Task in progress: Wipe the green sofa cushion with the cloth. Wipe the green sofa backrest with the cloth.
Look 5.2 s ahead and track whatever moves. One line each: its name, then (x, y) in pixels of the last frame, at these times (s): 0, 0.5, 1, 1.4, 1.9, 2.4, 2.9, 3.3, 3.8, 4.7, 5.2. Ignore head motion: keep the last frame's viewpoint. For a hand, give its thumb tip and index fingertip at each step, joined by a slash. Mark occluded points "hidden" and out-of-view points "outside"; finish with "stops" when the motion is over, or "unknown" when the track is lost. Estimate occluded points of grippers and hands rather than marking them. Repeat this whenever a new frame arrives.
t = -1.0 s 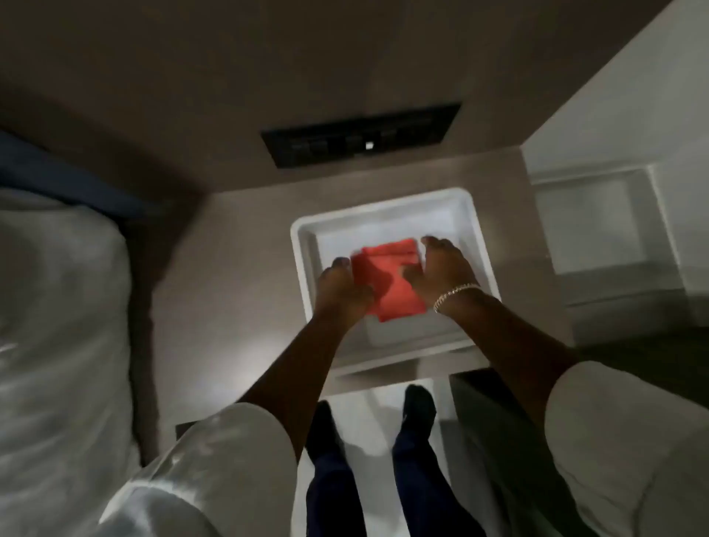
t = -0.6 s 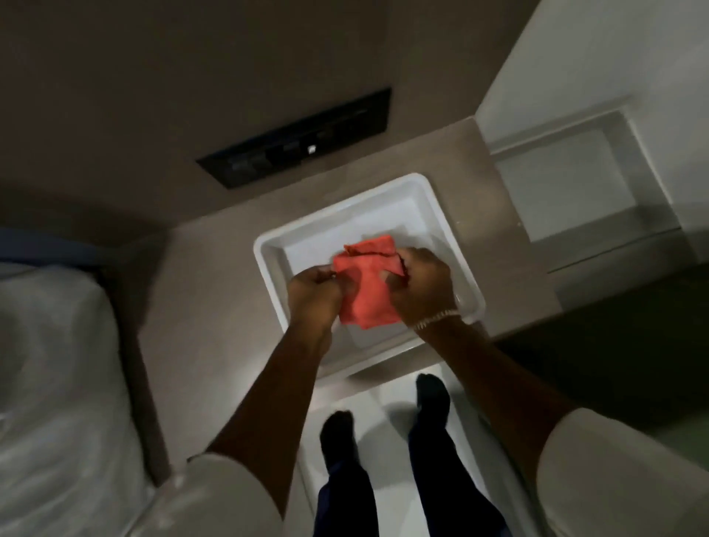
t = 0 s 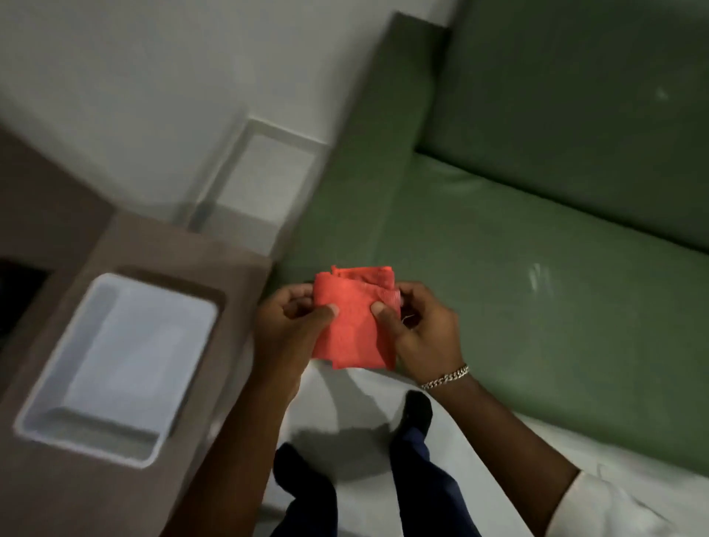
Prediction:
folded red cloth: (356, 317) (539, 323) (569, 309) (578, 297) (567, 267) (552, 269) outside outside outside outside outside
left hand: (333, 311)/(324, 296) (516, 295)/(519, 298) (494, 264)/(495, 229) (486, 259)/(496, 228) (483, 256)/(494, 224) (498, 253)/(492, 223) (641, 312)/(630, 277) (681, 311)/(671, 277) (678, 300)/(677, 268) outside outside
right hand: (375, 305)/(384, 291) (550, 318)/(554, 309) (549, 304)/(566, 295) (559, 288)/(578, 287) (547, 257)/(564, 252) (537, 280)/(542, 262) (706, 361)/outside outside outside outside outside

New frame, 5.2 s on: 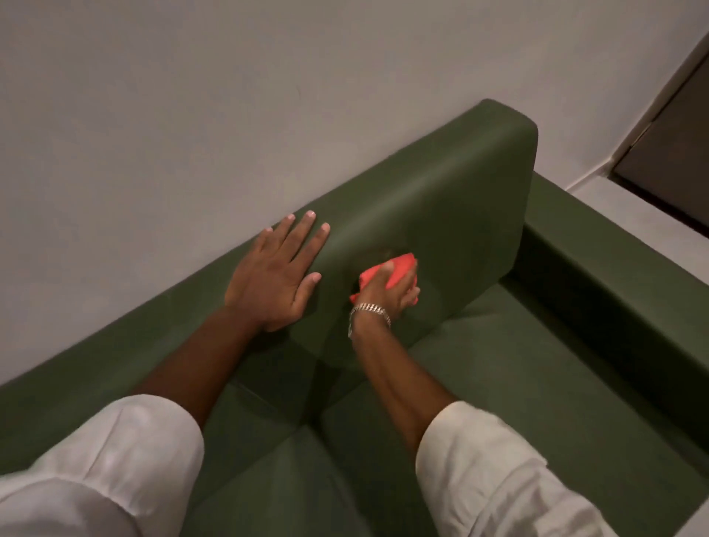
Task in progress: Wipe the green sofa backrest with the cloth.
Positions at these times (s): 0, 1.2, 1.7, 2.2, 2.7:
folded red cloth: (387, 277) (45, 476) (51, 500) outside hidden
left hand: (314, 274)/(318, 228) outside outside outside unknown
right hand: (389, 263)/(411, 266) (15, 477)/(76, 434) (21, 503)/(67, 469) outside unknown

